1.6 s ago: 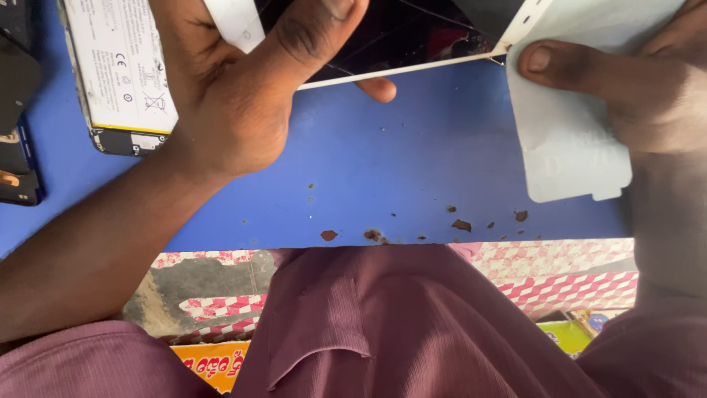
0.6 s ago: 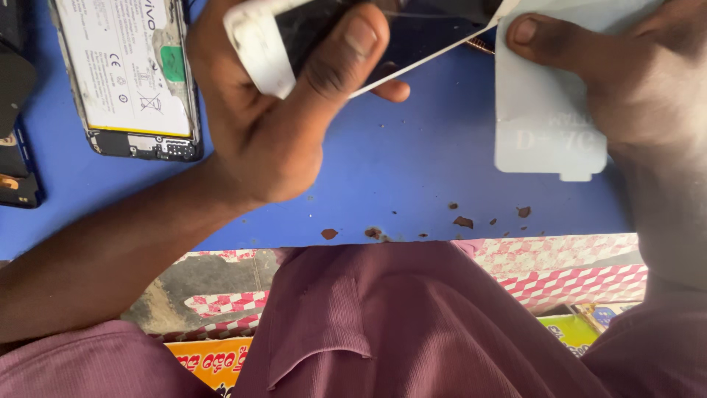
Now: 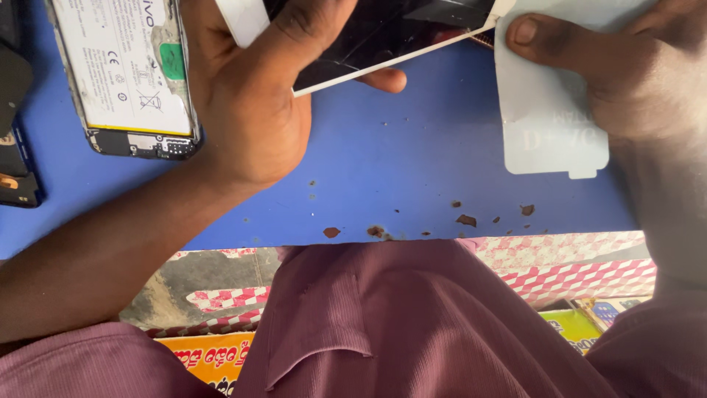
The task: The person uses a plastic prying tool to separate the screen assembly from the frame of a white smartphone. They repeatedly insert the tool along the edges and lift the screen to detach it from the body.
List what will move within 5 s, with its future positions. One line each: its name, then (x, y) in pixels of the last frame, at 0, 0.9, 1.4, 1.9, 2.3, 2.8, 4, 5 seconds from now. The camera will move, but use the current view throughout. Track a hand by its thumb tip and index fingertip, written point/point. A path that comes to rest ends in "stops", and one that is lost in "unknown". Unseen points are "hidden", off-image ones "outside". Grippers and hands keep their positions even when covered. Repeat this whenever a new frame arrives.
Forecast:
white smartphone with cracked screen: (370, 22) (358, 14) (368, 18) (377, 14) (398, 12) (395, 48) (397, 46) (408, 43)
pale gray-blue plastic prying sheet: (558, 64) (570, 64) (574, 69) (580, 75) (580, 31) (573, 67) (574, 62) (591, 54)
left hand: outside outside (317, 4)/outside outside (373, 7)/outside (390, 49)/outside (382, 48)/outside (392, 62)/(388, 17)
right hand: (526, 36)/(519, 26) (538, 39)/(531, 28) (525, 46)/(524, 32) (534, 53)/(536, 21) outside (587, 23)/(586, 32) (588, 33)/(591, 16) (621, 2)/outside

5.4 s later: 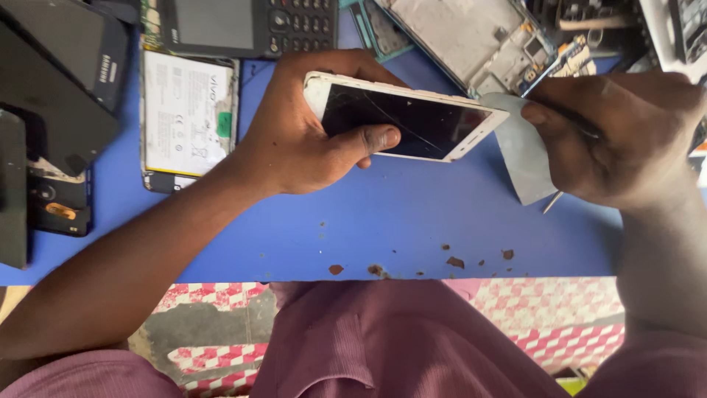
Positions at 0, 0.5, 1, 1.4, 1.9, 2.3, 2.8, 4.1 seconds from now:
white smartphone with cracked screen: (402, 119) (403, 131) (405, 146) (412, 170) (409, 176) (408, 171) (417, 175) (439, 107)
pale gray-blue plastic prying sheet: (532, 138) (515, 162) (512, 172) (499, 180) (481, 173) (470, 155) (467, 140) (522, 92)
left hand: (395, 136)/(398, 106) (388, 149)/(391, 107) (394, 165)/(397, 119) (406, 184)/(420, 154) (410, 192)/(419, 152) (410, 187)/(413, 128) (410, 192)/(419, 128) (327, 154)/(412, 81)
right hand: (535, 108)/(545, 96) (513, 133)/(514, 123) (501, 139)/(503, 131) (491, 143)/(494, 138) (471, 135)/(479, 136) (455, 121)/(467, 119) (450, 108)/(463, 108) (552, 42)/(536, 5)

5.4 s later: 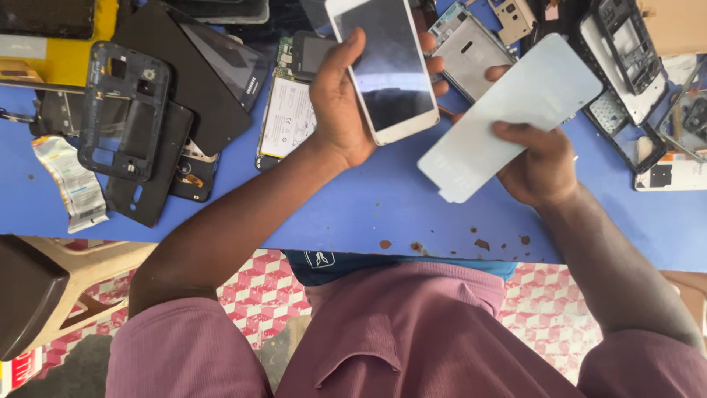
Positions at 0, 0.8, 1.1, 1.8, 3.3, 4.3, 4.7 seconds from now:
white smartphone with cracked screen: (383, 61) (369, 67) (370, 70) (375, 75) (377, 90) (378, 95) (410, 112)
pale gray-blue plastic prying sheet: (510, 117) (474, 136) (473, 137) (475, 151) (477, 150) (476, 156) (471, 172)
left hand: (352, 32)/(416, 27) (387, 79)/(404, 41) (394, 84)/(408, 42) (386, 74)/(411, 37) (375, 73)/(421, 62) (391, 73)/(423, 73) (420, 108)/(437, 107)
right hand: (497, 130)/(489, 82) (457, 150)/(456, 116) (456, 151)/(455, 116) (452, 158)/(452, 135) (452, 156)/(453, 132) (449, 152)/(453, 139) (449, 170)/(452, 154)

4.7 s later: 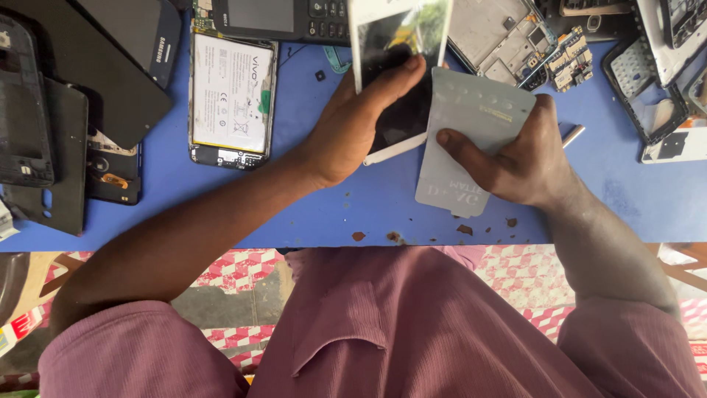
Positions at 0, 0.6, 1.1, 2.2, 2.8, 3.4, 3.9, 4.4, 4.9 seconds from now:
white smartphone with cracked screen: (399, 69) (408, 87) (428, 101) (436, 116) (440, 122) (440, 127) (432, 144) (426, 156) (408, 172)
pale gray-blue plastic prying sheet: (472, 142) (491, 127) (494, 124) (550, 101) (565, 108) (552, 115) (536, 144) (532, 159) (535, 198)
left hand: (413, 64)/(433, 60) (421, 78)/(431, 45) (437, 145)/(431, 53) (449, 142)/(462, 107) (454, 138)/(465, 118) (459, 141)/(460, 132) (448, 111)/(438, 171) (450, 116)/(432, 186) (446, 139)/(421, 182)
right hand: (446, 140)/(450, 118) (462, 128)/(463, 94) (462, 123)/(467, 103) (523, 93)/(523, 68) (536, 104)/(539, 82) (529, 115)/(530, 95) (516, 136)/(515, 117) (504, 158)/(509, 122) (491, 196)/(503, 182)

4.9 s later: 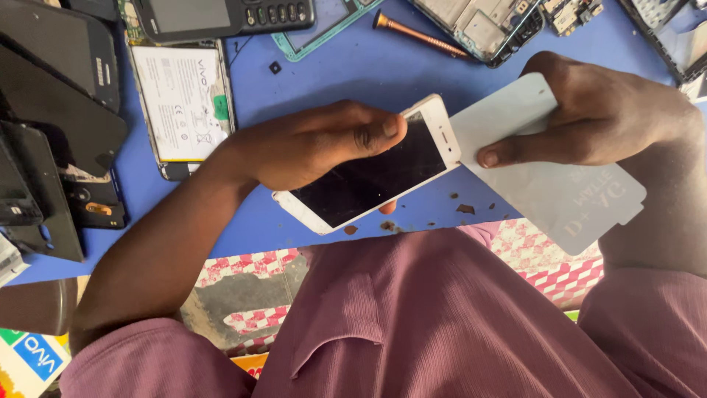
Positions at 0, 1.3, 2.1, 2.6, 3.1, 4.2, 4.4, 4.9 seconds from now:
white smartphone with cracked screen: (370, 168) (360, 189) (360, 183) (362, 180) (361, 186) (357, 125) (356, 38) (328, 43)
pale gray-blue plastic prying sheet: (544, 164) (515, 178) (514, 164) (513, 158) (516, 169) (526, 117) (511, 93) (473, 115)
left hand: (401, 128)/(393, 173) (406, 130)/(400, 204) (415, 132)/(416, 185) (413, 124)/(400, 191) (415, 137)/(394, 203) (268, 27)/(395, 75) (242, 60)/(328, 18) (183, 1)/outside
right hand: (489, 168)/(505, 148) (465, 173)/(451, 155) (483, 155)/(469, 134) (474, 147)/(468, 133) (478, 165)/(461, 143) (499, 100)/(503, 85) (493, 54)/(487, 38) (451, 77)/(443, 67)

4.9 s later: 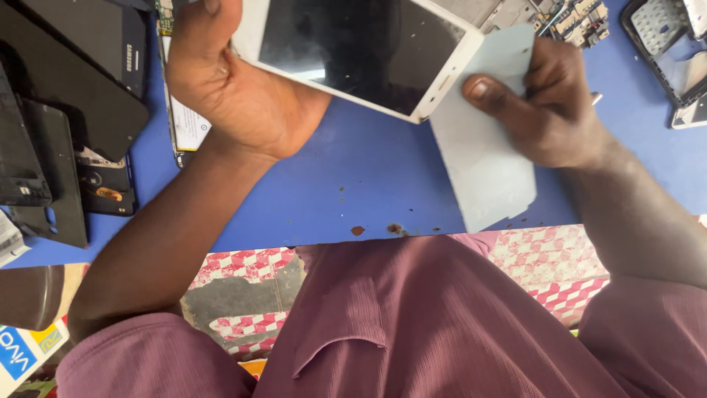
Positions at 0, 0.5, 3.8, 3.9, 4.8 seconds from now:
white smartphone with cracked screen: (359, 46) (337, 66) (336, 67) (338, 69) (327, 90)
pale gray-blue plastic prying sheet: (486, 127) (447, 179) (447, 143) (446, 145) (444, 157)
left hand: outside outside/(291, 54) (210, 23)/(276, 15) (218, 23)/(276, 20) (248, 18)/(336, 48)
right hand: (468, 90)/(460, 79) (437, 154)/(454, 153) (449, 117)/(449, 130) (447, 117)/(450, 134) (443, 136)/(446, 136)

